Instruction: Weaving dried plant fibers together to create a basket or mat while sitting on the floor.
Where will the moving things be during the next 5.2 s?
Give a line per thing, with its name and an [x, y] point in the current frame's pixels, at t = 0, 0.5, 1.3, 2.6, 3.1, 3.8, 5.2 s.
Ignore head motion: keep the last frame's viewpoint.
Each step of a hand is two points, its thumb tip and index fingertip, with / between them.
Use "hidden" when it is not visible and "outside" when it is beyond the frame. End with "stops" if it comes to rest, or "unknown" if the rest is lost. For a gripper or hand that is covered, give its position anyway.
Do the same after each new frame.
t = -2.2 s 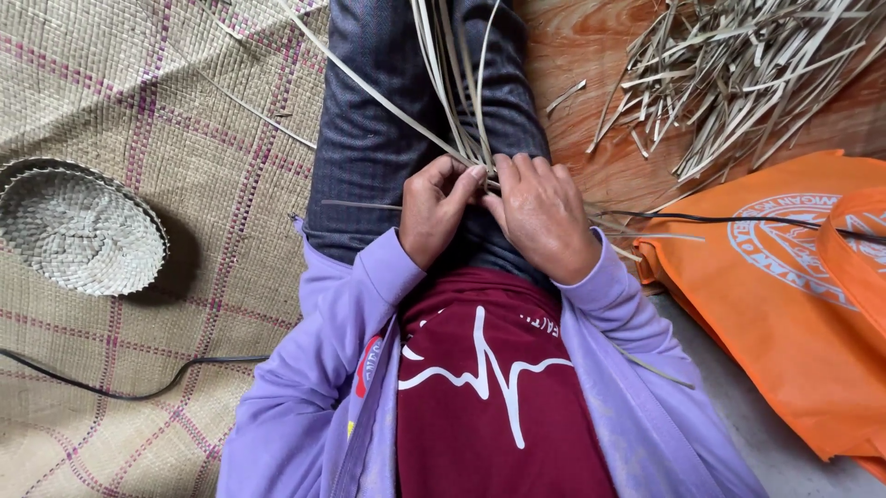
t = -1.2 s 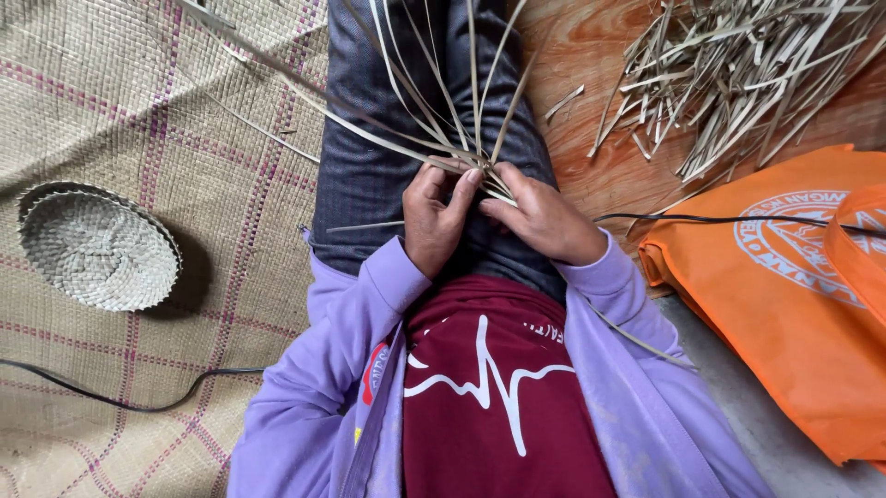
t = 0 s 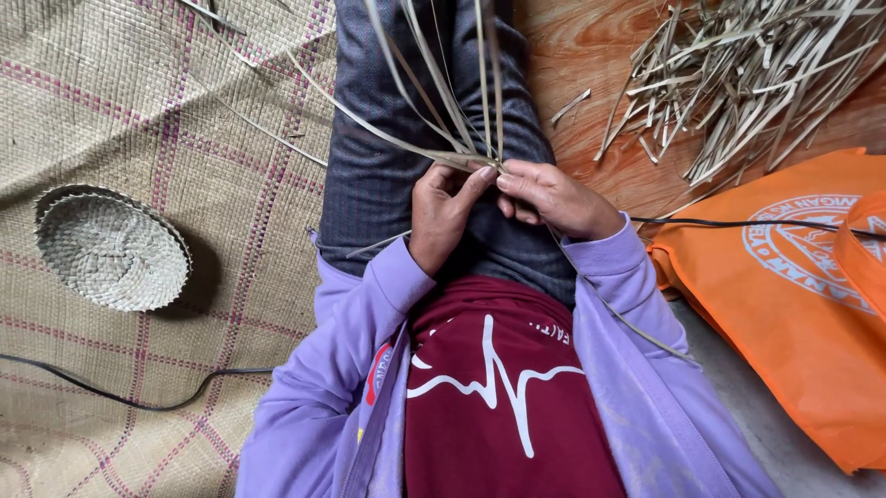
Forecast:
left hand: [491, 173]/[487, 168] [486, 178]/[484, 174] [484, 224]/[478, 246] [486, 182]/[484, 175] [483, 176]/[482, 172] [482, 179]/[485, 174] [476, 178]/[483, 172]
right hand: [502, 174]/[501, 197] [506, 171]/[512, 202] [494, 170]/[504, 188] [500, 173]/[511, 187] [530, 195]/[525, 147] [493, 176]/[511, 171] [485, 186]/[480, 183]

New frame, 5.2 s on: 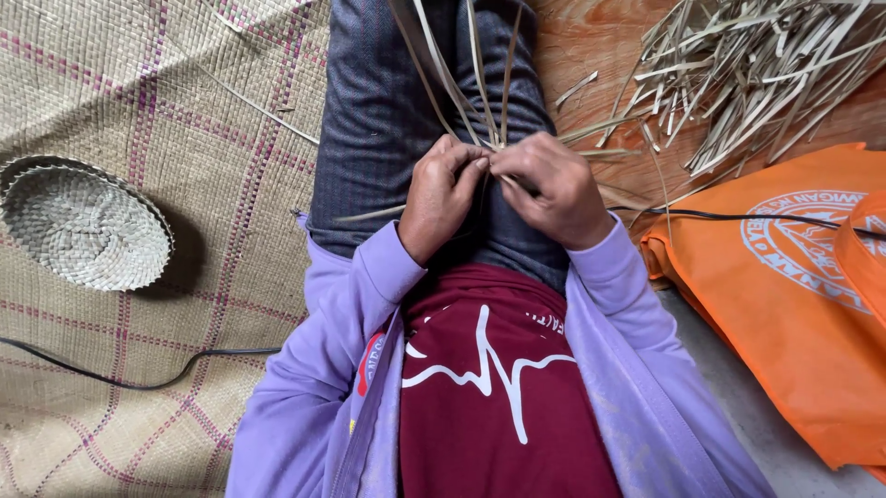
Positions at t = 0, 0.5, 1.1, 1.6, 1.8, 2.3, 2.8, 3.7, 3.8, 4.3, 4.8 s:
left hand: [482, 164]/[490, 158] [490, 164]/[495, 156] [491, 166]/[495, 160] [494, 164]/[500, 158] [494, 165]/[499, 158] [494, 168]/[494, 170] [494, 167]/[496, 162] [500, 169]/[497, 167] [499, 169]/[497, 168] [497, 163]/[492, 167] [493, 219]/[479, 228]
right hand: [493, 173]/[488, 171] [499, 194]/[502, 198] [496, 177]/[507, 176] [520, 158]/[519, 162] [514, 139]/[517, 142] [564, 100]/[626, 37] [509, 157]/[519, 155] [506, 182]/[511, 185] [515, 175]/[521, 178] [495, 200]/[517, 194] [498, 167]/[512, 186]

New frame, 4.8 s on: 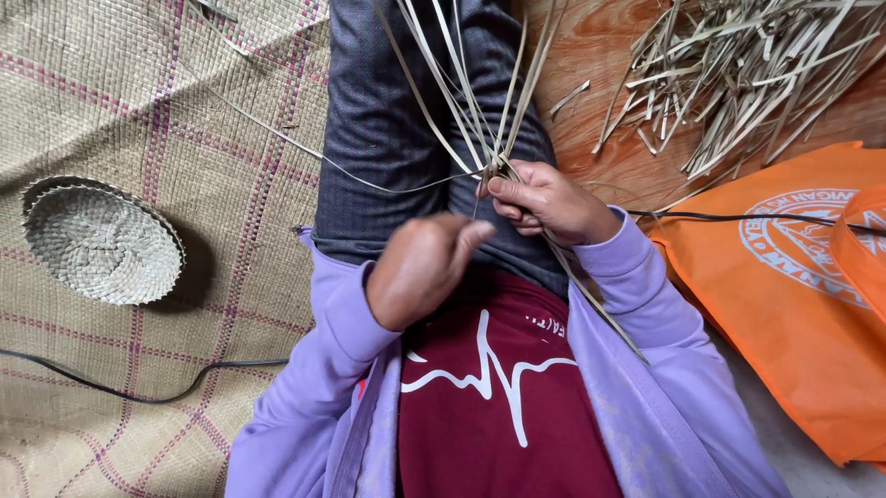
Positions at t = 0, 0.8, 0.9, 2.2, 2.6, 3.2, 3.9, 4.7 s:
partly woven bunch of dried leaf strips: [493, 169] [481, 156] [473, 160] [483, 157] [481, 159] [487, 163] [482, 158] [473, 157]
left hand: [485, 225]/[472, 235] [441, 43]/[452, 22] [423, 6]/outside [474, 161]/[469, 160] [473, 162]/[470, 158] [479, 169]/[476, 159] [478, 163]/[470, 163] [200, 33]/[204, 36]
right hand: [490, 176]/[504, 194] [499, 161]/[476, 182] [490, 163]/[475, 187] [549, 209]/[554, 166] [487, 179]/[491, 160] [488, 178]/[497, 169] [483, 193]/[485, 162] [522, 150]/[521, 119]

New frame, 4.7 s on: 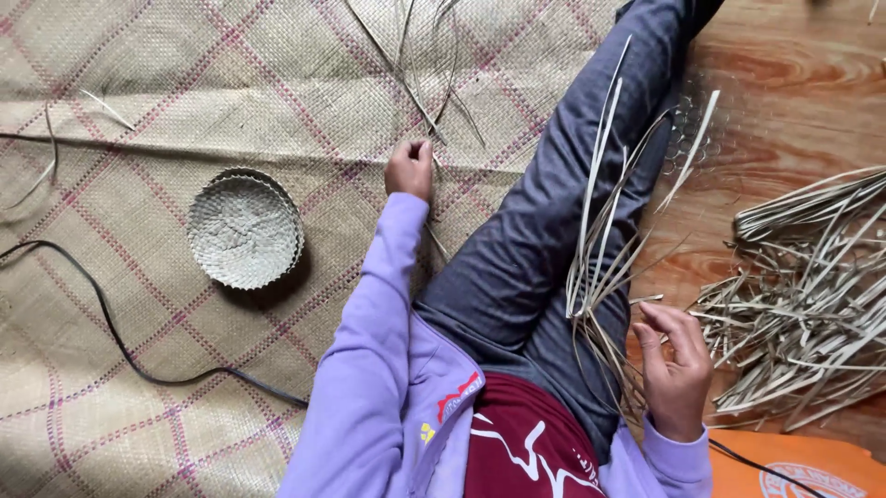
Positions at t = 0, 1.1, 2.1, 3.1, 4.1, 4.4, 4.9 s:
single thin dried leaf strip: [433, 159] [637, 318] [561, 288] [565, 306] [524, 294] [483, 305] [495, 297]
left hand: [427, 145]/[426, 147] [597, 295]/[604, 293] [471, 260]/[465, 264] [522, 283]/[513, 284] [464, 268]/[456, 264] [574, 318]/[580, 302] [574, 313]/[572, 309]
right hand: [635, 326]/[644, 305] [601, 330]/[605, 321] [729, 316]/[741, 311] [708, 360]/[692, 371] [595, 312]/[600, 318] stops

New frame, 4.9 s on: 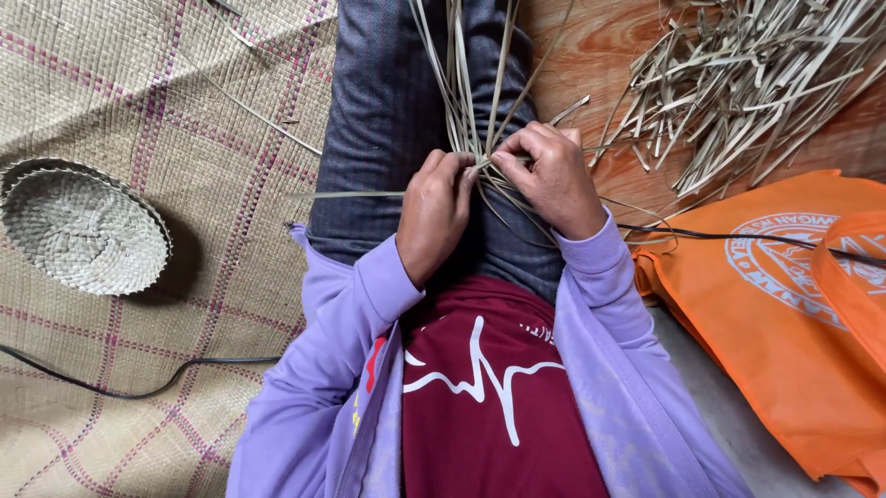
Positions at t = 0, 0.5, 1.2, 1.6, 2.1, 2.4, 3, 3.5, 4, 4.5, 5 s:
partly woven bunch of dried leaf strips: [482, 162] [480, 173] [487, 172] [490, 172] [491, 173] [488, 179] [498, 169] [491, 170] [497, 174] stops
left hand: [477, 172]/[474, 167] [473, 180]/[473, 180] [476, 180]/[474, 175] [479, 181]/[474, 178] [480, 182]/[476, 183] [478, 184]/[475, 184] [487, 180]/[485, 177] [483, 179]/[482, 177] [484, 180]/[489, 174] [486, 180]/[490, 175] [489, 181]/[486, 181]
right hand: [495, 158]/[503, 160] [682, 95]/[686, 100] [665, 175]/[668, 169] [555, 214]/[552, 183] [506, 156]/[505, 158] [680, 108]/[674, 118] [512, 158]/[509, 151] [488, 179]/[489, 177] [494, 200]/[505, 206] [497, 192]/[506, 191] [585, 199]/[539, 164]

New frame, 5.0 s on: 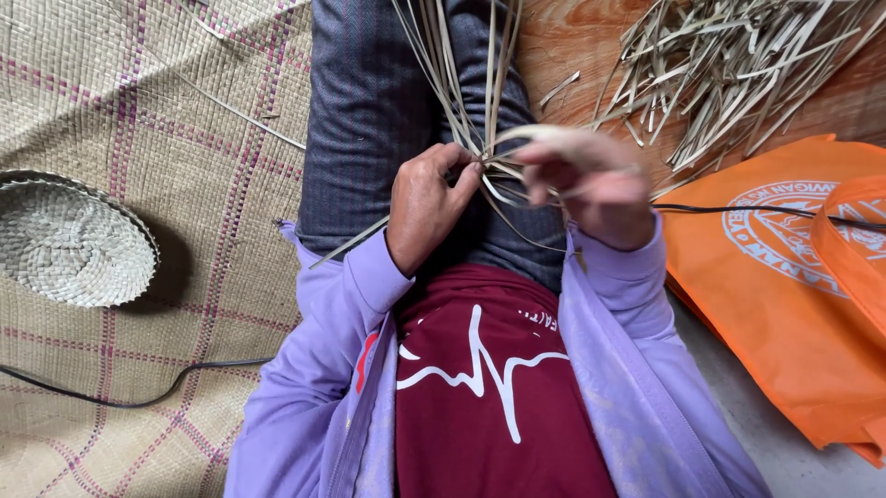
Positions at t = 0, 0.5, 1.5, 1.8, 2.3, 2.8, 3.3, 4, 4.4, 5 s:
left hand: [476, 168]/[473, 168] [473, 165]/[473, 170] [489, 161]/[486, 164] [480, 158]/[480, 163] [486, 155]/[483, 141] [480, 160]/[489, 153] [461, 176]/[452, 171] [475, 164]/[469, 167] stops
right hand: [572, 182]/[523, 148] [492, 171]/[498, 175] [520, 182]/[527, 153] [483, 184]/[512, 149] [499, 164]/[508, 178] [500, 165]/[514, 176] [490, 168]/[499, 160] [498, 165]/[506, 162] [500, 161]/[507, 149] [482, 154]/[483, 152]

